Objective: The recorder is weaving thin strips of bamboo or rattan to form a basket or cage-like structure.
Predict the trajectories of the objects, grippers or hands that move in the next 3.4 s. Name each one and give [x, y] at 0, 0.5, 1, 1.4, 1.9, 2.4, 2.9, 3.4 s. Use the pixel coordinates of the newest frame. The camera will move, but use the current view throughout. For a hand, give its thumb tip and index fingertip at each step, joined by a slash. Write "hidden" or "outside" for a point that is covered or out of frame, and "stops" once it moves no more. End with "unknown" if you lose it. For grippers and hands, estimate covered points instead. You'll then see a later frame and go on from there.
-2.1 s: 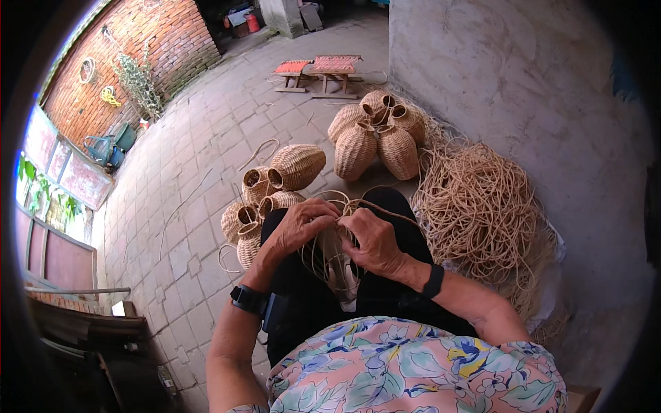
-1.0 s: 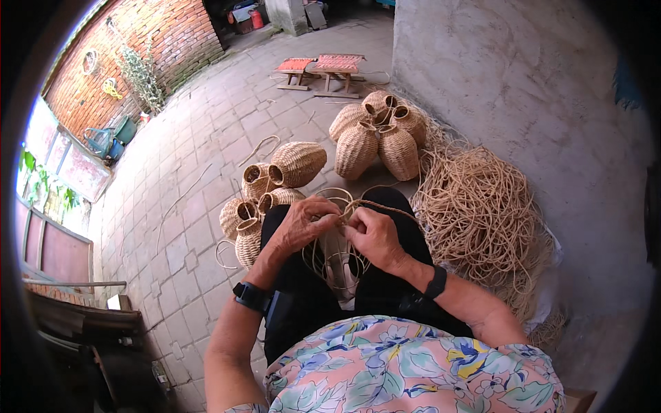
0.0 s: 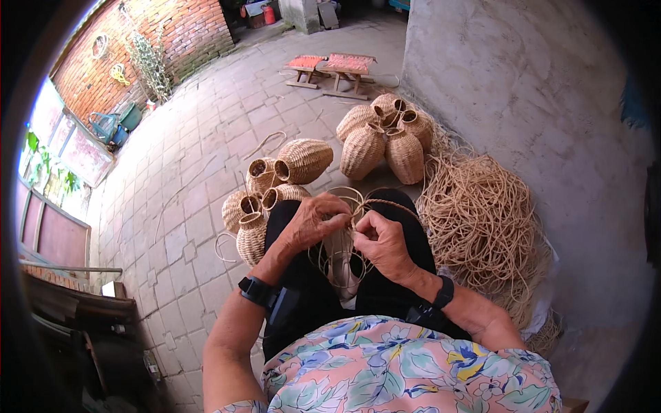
long twisted straw cord: [393, 204] [359, 205] [403, 192] [373, 187] [367, 198] [406, 192] [398, 189] [380, 203]
left hand: [345, 222]/[346, 217] [342, 226]/[348, 219] [345, 217]/[345, 214] [341, 221]/[343, 217] [340, 217]/[341, 217] [331, 218]/[339, 211] [336, 223]/[339, 219] [336, 222]/[340, 217]
right hand: [354, 236]/[359, 235] [350, 207]/[356, 208] [342, 201]/[346, 198] [375, 208]/[377, 187] [369, 204]/[367, 195] [348, 214]/[349, 204] [357, 221]/[351, 211] [375, 208]/[373, 206]

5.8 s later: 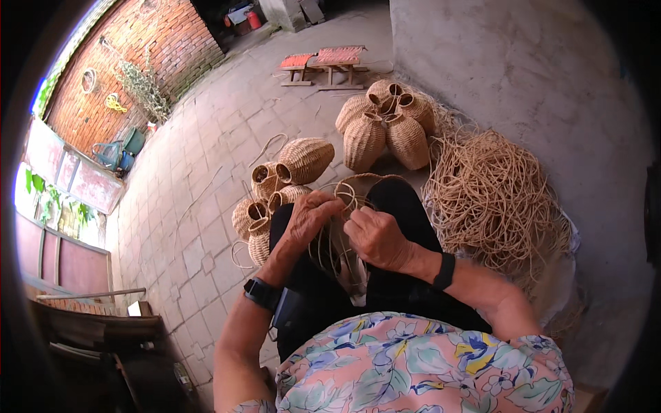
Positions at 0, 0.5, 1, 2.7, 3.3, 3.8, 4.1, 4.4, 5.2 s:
long twisted straw cord: [377, 177] [351, 197] [355, 221] [410, 207] [411, 204] [410, 200] [402, 192] stops
left hand: [336, 213]/[341, 212] [338, 219]/[338, 218] [331, 215]/[339, 216] [344, 217]/[337, 216] [344, 216]/[339, 218] [339, 217]/[349, 221] [343, 221]/[342, 211] [344, 225]/[339, 210] [341, 229]/[338, 216]
right hand: [354, 233]/[357, 232] [353, 205]/[354, 200] [367, 232]/[363, 226] [353, 220]/[356, 214] [364, 232]/[366, 226] [350, 224]/[356, 222] [360, 230]/[363, 226] [361, 230]/[364, 222] [347, 213]/[350, 229]

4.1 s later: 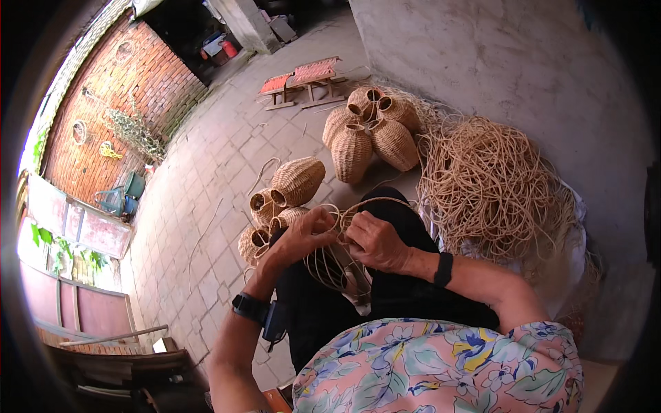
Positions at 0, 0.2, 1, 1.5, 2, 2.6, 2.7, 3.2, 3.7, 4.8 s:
long twisted straw cord: [386, 199] [386, 197] [381, 200] [390, 209] [391, 240] [396, 233] [397, 243] [393, 215] [419, 200] [400, 204]
left hand: [334, 237]/[332, 227] [335, 240]/[329, 228] [334, 244]/[329, 233] [333, 234]/[325, 232] [327, 221]/[319, 217] [319, 216]/[313, 201] [319, 215]/[312, 199] [302, 208]/[302, 205] [302, 207]/[307, 200] [338, 225]/[338, 220]
right hand: [351, 243]/[354, 239] [352, 243]/[353, 236] [334, 230]/[340, 244] [473, 190]/[456, 212] [401, 213]/[398, 200] [521, 152]/[523, 150] [485, 161]/[487, 151] [475, 177]/[472, 176] [434, 190]/[432, 188] [489, 173]/[488, 163]

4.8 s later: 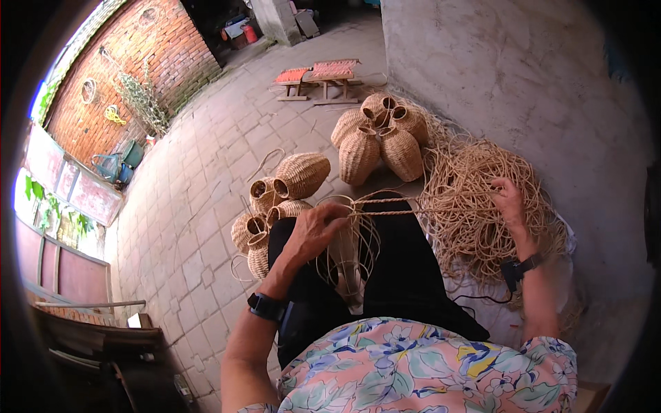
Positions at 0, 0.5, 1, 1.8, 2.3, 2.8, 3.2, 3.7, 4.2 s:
unfinished wicker basket frame: [346, 233] [343, 238] [340, 242] [332, 246] stops
long twisted straw cord: [403, 212] [400, 223] [368, 224] [368, 229] [393, 198] [395, 220] [371, 229] [348, 238] [407, 234]
left hand: [346, 221]/[346, 216] [338, 226]/[338, 223] [327, 235]/[328, 233] [324, 240]/[323, 236] [326, 240]/[330, 233] [325, 239]/[331, 232] [322, 241]/[329, 234] [324, 240]/[331, 232] [337, 236]/[331, 230]
right hand: [492, 195]/[493, 185] [466, 214]/[468, 192] [369, 211]/[368, 216] [362, 199]/[363, 182] [486, 186]/[485, 186] [444, 196]/[445, 191] [382, 208]/[381, 207] [356, 253]/[347, 237] [359, 249]/[358, 246]

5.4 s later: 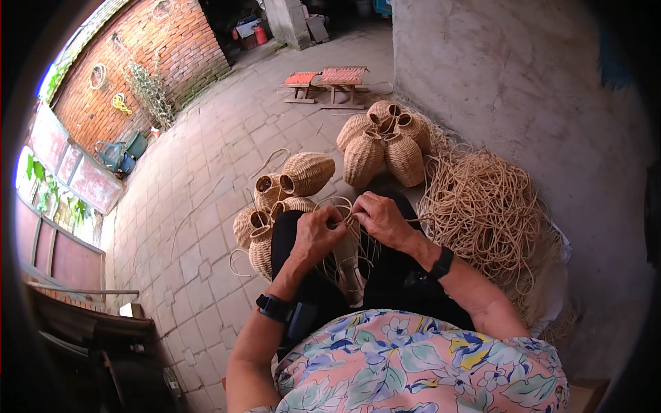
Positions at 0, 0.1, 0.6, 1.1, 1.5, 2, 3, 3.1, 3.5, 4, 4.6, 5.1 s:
long twisted straw cord: [411, 220] [411, 220] [393, 204] [402, 207] [394, 207] [365, 229] [305, 282] [307, 278] [347, 271] [295, 280] [300, 280] [301, 283]
left hand: [342, 224]/[338, 222] [343, 224]/[338, 221] [347, 221]/[345, 215] [348, 214]/[346, 209] [351, 211]/[354, 205] [348, 217]/[349, 208] [209, 289]/[201, 271] [235, 262]/[229, 246] [342, 263]/[335, 261] [196, 288]/[188, 282] [245, 247]/[250, 258] [261, 231]/[261, 222]
right hand: [356, 215]/[358, 210] [357, 217]/[358, 211] [356, 242]/[358, 232] [354, 233]/[356, 226] [354, 226]/[359, 222] [372, 214]/[366, 224] [373, 237]/[368, 250] [372, 240]/[367, 251] [374, 239]/[368, 250] [370, 241]/[363, 252] [370, 244]/[365, 256] [354, 256]/[359, 266]

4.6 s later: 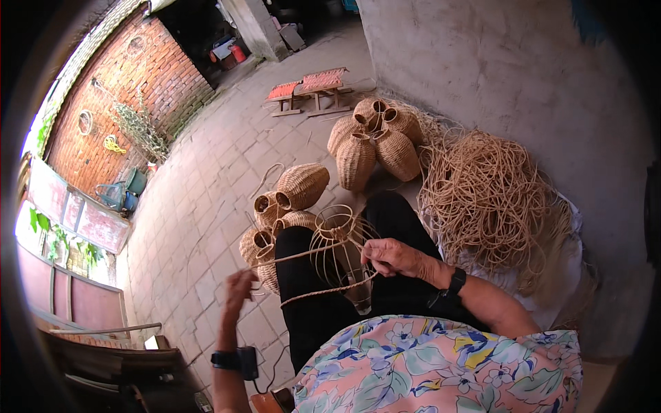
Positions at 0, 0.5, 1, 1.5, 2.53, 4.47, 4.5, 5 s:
long twisted straw cord: [305, 295] [305, 299] [315, 289] [337, 260] [318, 276] [310, 297] [309, 294] [323, 342]
left hand: [250, 271]/[256, 280] [261, 254]/[260, 245] [341, 242]/[342, 232] [342, 239]/[337, 233] [339, 222]/[334, 213] [293, 241]/[293, 240] [278, 237]/[279, 237] [296, 254]/[291, 241]
right hand: [367, 251]/[364, 264] [351, 267]/[359, 275] [360, 259]/[365, 256] [346, 214]/[350, 212] [355, 215]/[353, 212] [344, 242]/[343, 240] stops

